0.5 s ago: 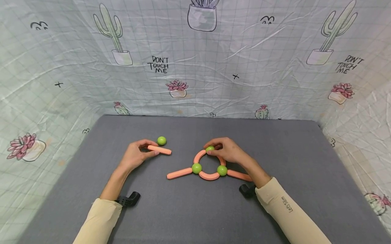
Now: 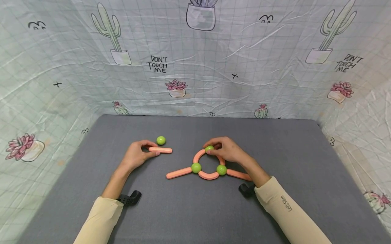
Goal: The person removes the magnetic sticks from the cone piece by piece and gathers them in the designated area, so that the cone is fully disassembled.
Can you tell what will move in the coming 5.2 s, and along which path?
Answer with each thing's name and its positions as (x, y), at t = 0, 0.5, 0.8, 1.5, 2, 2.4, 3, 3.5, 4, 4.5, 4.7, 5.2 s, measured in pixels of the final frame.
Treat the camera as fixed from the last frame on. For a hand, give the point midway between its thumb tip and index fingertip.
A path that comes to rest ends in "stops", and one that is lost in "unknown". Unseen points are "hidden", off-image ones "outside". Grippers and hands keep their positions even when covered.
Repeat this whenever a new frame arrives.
left hand: (156, 150) (156, 150) (156, 148) (170, 150) (181, 165) (184, 169) (184, 174) (183, 174) (182, 174) stops
right hand: (204, 150) (204, 149) (205, 148) (207, 146) (205, 151) (199, 159) (194, 166) (192, 168) stops

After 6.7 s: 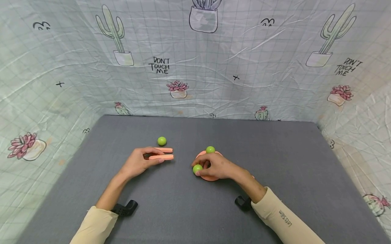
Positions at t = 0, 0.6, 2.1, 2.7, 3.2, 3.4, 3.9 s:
left hand: (163, 159) (160, 159) (168, 156) (185, 161) (202, 166) (206, 167) (215, 171)
right hand: (193, 171) (194, 171) (201, 163) (219, 157) (226, 159) (227, 161) (232, 167)

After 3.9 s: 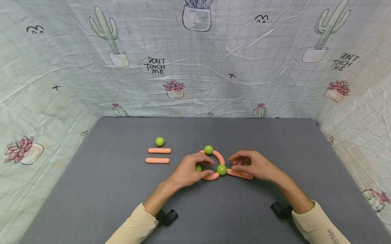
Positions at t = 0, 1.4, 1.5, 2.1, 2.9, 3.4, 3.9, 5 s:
straight pink magnetic stick: (240, 174) (239, 173) (239, 173) (239, 173) (240, 173) (245, 165) (251, 158) (261, 147)
left hand: (212, 170) (223, 172) stops
right hand: (230, 166) (234, 174) (234, 174) (235, 174) (236, 173) (240, 166) (247, 159) (259, 146)

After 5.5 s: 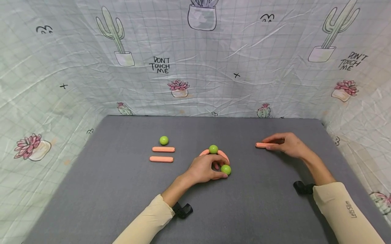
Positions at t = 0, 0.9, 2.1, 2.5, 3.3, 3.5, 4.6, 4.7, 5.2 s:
curved pink magnetic stick: (224, 155) (226, 157) (224, 165) (224, 166) (226, 168) (229, 167) (231, 155) stops
green magnetic ball: (213, 149) (217, 148) (225, 150) (225, 152) (224, 154) (224, 152) (219, 152) stops
pink and green magnetic stick-and-ball assembly: (205, 164) (205, 159) (202, 151) (202, 149) (201, 151) (200, 151) (194, 162) stops
left hand: (227, 172) (225, 172) (216, 172) (215, 173) (209, 176) (208, 177) (206, 171) (207, 165) (210, 152)
right hand: (264, 145) (264, 140) (228, 165) (221, 171) (223, 174) (225, 172) (228, 156) (228, 155) (224, 155)

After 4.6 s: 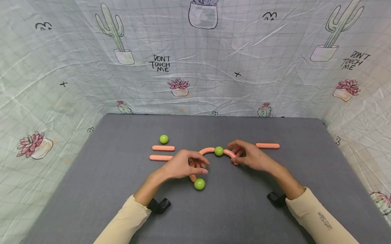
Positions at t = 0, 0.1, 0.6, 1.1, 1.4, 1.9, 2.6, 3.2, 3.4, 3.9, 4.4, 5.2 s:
curved pink magnetic stick: (232, 155) (232, 155) (230, 153) (229, 152) (227, 152) (229, 155) (237, 153) (244, 154) (248, 154) (260, 153) (272, 154) (280, 158)
left hand: (206, 170) (207, 165) (211, 152) stops
right hand: (229, 156) (228, 155) (225, 154) (223, 152) (221, 152) (223, 153) (231, 155) (240, 156) (243, 156) (256, 155) (264, 155) (276, 159)

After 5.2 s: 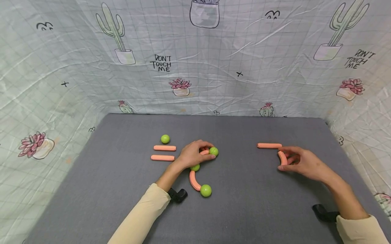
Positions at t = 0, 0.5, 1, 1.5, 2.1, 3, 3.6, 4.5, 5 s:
left hand: (213, 152) (213, 153) (209, 152) (206, 155) (206, 156) (205, 157) stops
right hand: (278, 160) (279, 161) (277, 155) (262, 149) (239, 151) (213, 156) (210, 158) (214, 158) (216, 153)

